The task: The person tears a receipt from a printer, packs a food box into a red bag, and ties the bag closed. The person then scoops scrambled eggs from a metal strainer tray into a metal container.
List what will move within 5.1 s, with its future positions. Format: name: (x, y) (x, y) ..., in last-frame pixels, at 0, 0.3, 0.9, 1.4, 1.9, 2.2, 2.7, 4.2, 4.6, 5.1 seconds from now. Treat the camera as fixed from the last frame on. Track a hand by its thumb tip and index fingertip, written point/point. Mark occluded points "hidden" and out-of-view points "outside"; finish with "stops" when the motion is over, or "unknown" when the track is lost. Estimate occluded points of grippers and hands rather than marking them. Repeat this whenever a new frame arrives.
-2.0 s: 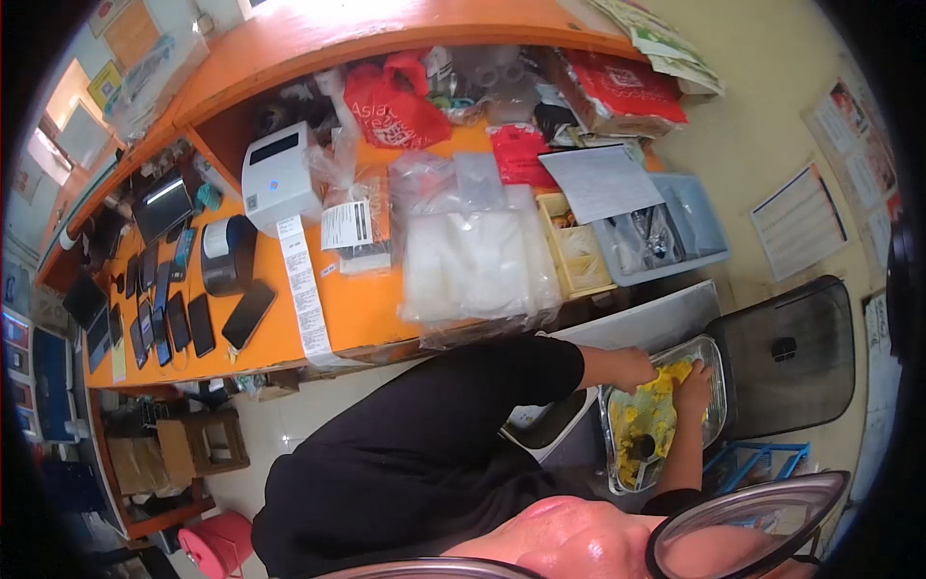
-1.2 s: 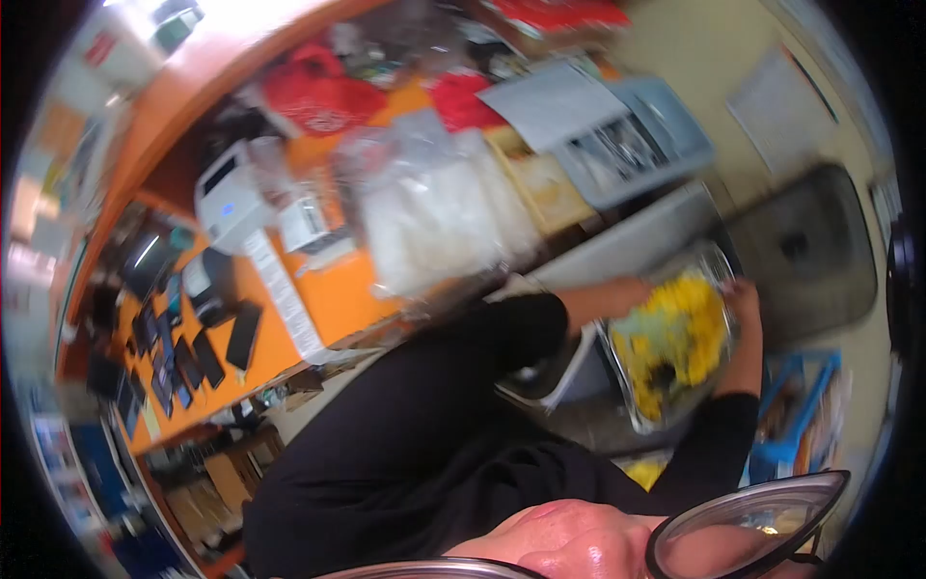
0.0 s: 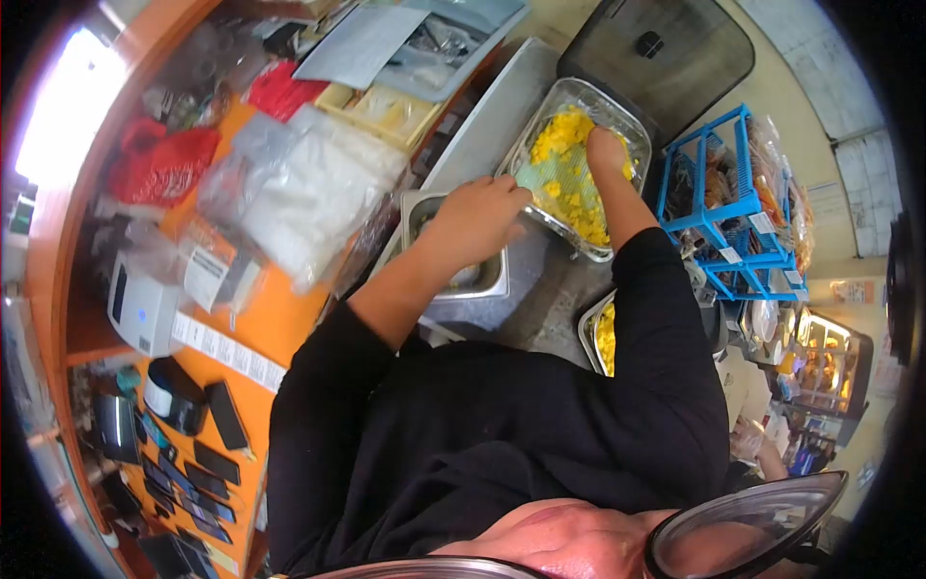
metal strainer tray: (576, 166) (579, 163) (583, 166) (581, 167) (581, 167) (581, 167) (581, 167) (581, 167) (576, 185) (578, 189)
square metal container: (456, 261) (456, 261) (456, 261) (455, 244) (474, 238) (477, 238) (484, 232) (498, 242) stops
small metal scoop: hidden hidden (558, 164) (558, 169) (497, 227) (568, 148) (559, 202) (597, 144) (604, 156) (612, 169)
left hand: (521, 233)/(527, 203) (512, 202)/(518, 184) (510, 194)/(516, 175) (408, 248)/(402, 232) (439, 256)/(441, 244) (444, 252)/(446, 242) (452, 249)/(452, 239) (507, 182)/(500, 144) (524, 158)/(525, 150) (526, 167)/(534, 147)
right hand: (595, 137)/(598, 138) (590, 124)/(589, 125) (571, 181)/(574, 178) (550, 165)/(570, 186) (536, 241)/(534, 229) (583, 179)/(577, 169) (587, 216)/(579, 209) (598, 172)/(598, 173) (628, 166)/(629, 166) (627, 181)/(625, 178)

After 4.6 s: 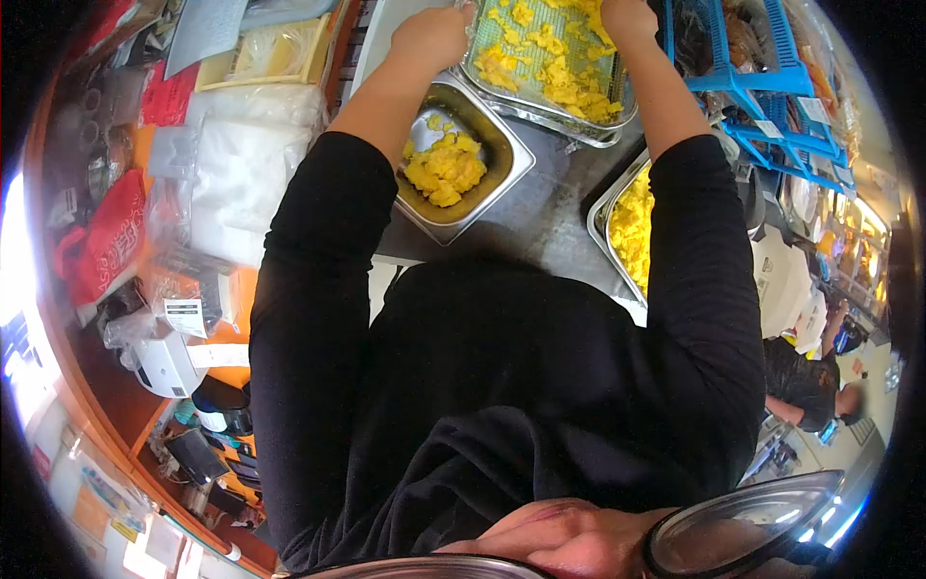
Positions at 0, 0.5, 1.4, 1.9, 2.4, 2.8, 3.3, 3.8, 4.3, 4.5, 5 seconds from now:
metal strainer tray: (546, 51) (550, 55) (556, 25) (559, 27) (562, 26) (562, 30) (562, 30) (567, 30) (570, 31) stops
small metal scoop: (578, 3) (593, 18) outside (514, 44) (515, 69) (546, 52) (458, 144) (514, 14) (529, 78) (528, 75) (506, 81)
left hand: (458, 36)/(458, 25) (466, 46)/(470, 16) (463, 48)/(467, 15) (467, 49)/(469, 18) (462, 42)/(463, 19) (438, 59)/(433, 31) (351, 136)/(340, 110) (455, 60)/(442, 45) (461, 62)/(451, 54) (459, 56)/(446, 40) (360, 78)/(340, 55)
right hand: (615, 11)/(617, 11) (618, 33)/(615, 28) outside (537, 65)/(542, 51) (513, 80)/(552, 81) (559, 59)/(579, 73) (527, 167)/(503, 143) (556, 39)/(537, 27) (537, 104)/(551, 86) (520, 102)/(552, 86) (526, 117)/(542, 91)

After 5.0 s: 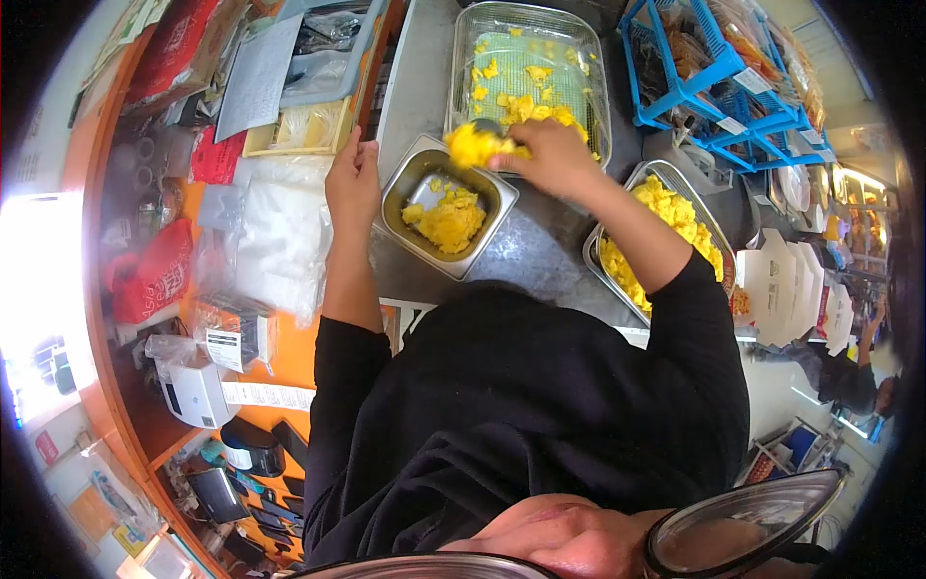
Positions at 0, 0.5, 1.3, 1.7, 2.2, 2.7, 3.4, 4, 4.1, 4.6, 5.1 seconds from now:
metal strainer tray: (528, 87) (528, 87) (536, 89) (533, 89) (534, 93) (534, 93) (536, 92) (535, 93) (535, 94) (544, 113) (547, 126)
small metal scoop: (482, 136) (465, 140) (509, 119) (490, 141) (525, 117) (500, 103) (495, 142) (531, 116) (547, 127) (547, 154) (563, 180)
left hand: (375, 144)/(360, 128) (412, 131)/(395, 114) (456, 140)/(449, 131) (457, 144)/(455, 133) (398, 144)/(394, 127) (425, 157)/(422, 138) (461, 150)/(458, 143) (459, 150)/(456, 141) (458, 151)/(455, 140) (504, 190)/(507, 174) (574, 255)/(567, 213)
right hand: (499, 161)/(512, 141) (516, 162)/(498, 147) (532, 138)/(525, 132) (516, 146)/(508, 145) (551, 130)/(545, 123) (536, 141)/(525, 128) (527, 148)/(526, 143) (570, 124)/(562, 121) (582, 129)/(574, 128) (578, 170)/(573, 163) (593, 192)/(587, 190)

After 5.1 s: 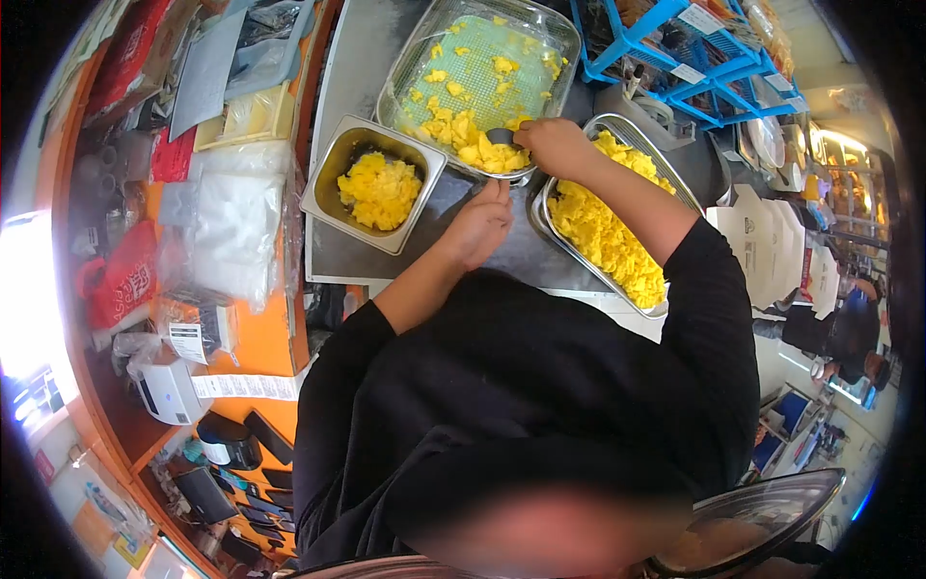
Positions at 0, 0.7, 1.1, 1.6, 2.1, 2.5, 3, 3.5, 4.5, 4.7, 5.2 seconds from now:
small metal scoop: (501, 138) (492, 111) (378, 179) (476, 77) (509, 134) (515, 137) (497, 122) (370, 170) (516, 149) (506, 150) (392, 139)
left hand: (512, 212)/(506, 170) (497, 229)/(506, 208) (477, 256)/(489, 240) (502, 212)/(471, 178) (524, 203)/(492, 164) (524, 209)/(499, 165) (508, 227)/(489, 189) (495, 243)/(480, 215) (518, 210)/(509, 173) (514, 209)/(502, 173) (497, 217)/(492, 198)
right hand: (534, 147)/(528, 145) (514, 101)/(509, 102) (432, 180)/(406, 170) (506, 95)/(493, 87) (542, 134)/(530, 130) (542, 130)/(530, 128) (525, 111)/(519, 112) (421, 178)/(408, 173) (541, 156)/(534, 151) (529, 145)/(528, 147) (443, 151)/(429, 138)

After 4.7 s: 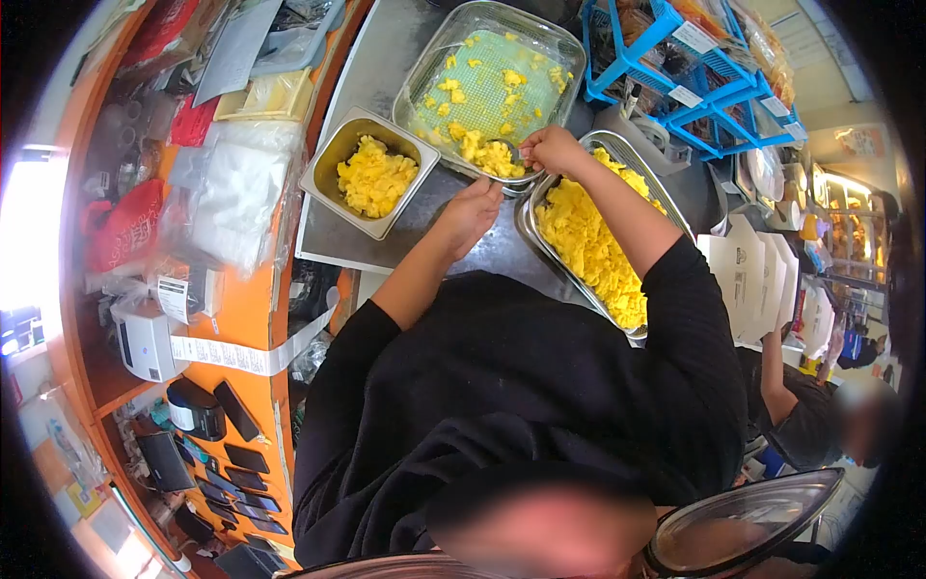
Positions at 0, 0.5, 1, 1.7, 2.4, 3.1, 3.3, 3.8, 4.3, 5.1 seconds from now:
small metal scoop: (501, 153) (395, 124) (474, 78) (517, 71) (499, 138) (510, 152) (492, 131) (385, 145) (457, 134) (506, 157)
left hand: (498, 204)/(493, 173) (481, 210)/(480, 196) (473, 197)/(454, 172) (489, 202)/(465, 169) (499, 201)/(478, 175) (499, 201)/(481, 176) (488, 212)/(469, 188) (476, 218)/(465, 195) (485, 207)/(466, 180) (480, 205)/(467, 177)
right hand: (523, 151)/(522, 153) (436, 141)/(426, 128) (489, 92)/(482, 85) (525, 99)/(526, 99) (534, 136)/(523, 136) (511, 166)/(543, 160) (496, 135)/(528, 143) (427, 162)/(405, 148) (503, 133)/(485, 128) (533, 153)/(534, 157)

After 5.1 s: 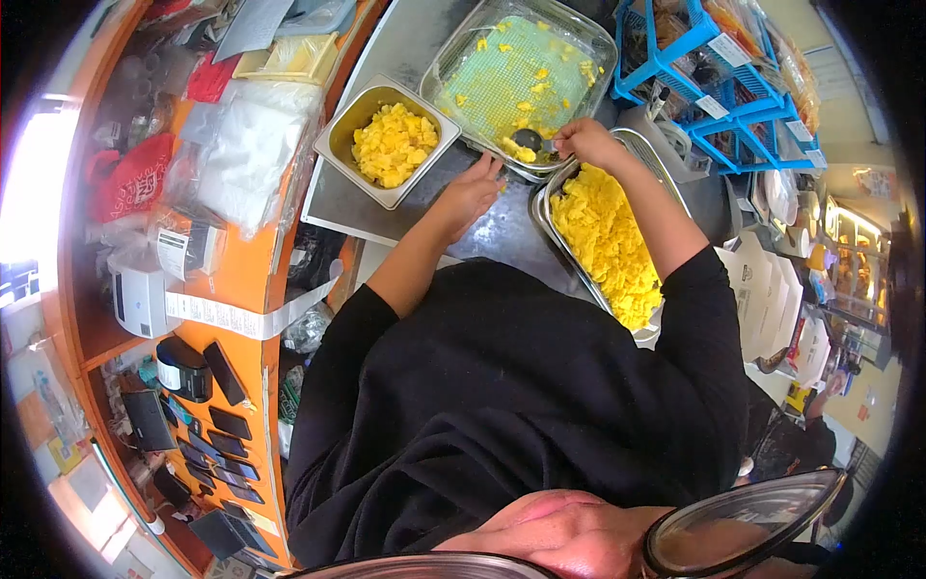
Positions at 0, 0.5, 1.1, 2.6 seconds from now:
square metal container: (388, 142) (388, 142) (388, 141) (365, 170)
small metal scoop: (527, 142) (411, 106) (383, 115) (383, 115)
left hand: (497, 185)/(486, 157) (443, 246)/(459, 227) (369, 194)/(381, 203) (316, 185)/(321, 188)
right hand: (556, 141)/(555, 145) (459, 127)/(443, 113) (516, 165)/(515, 157) (530, 169)/(531, 165)

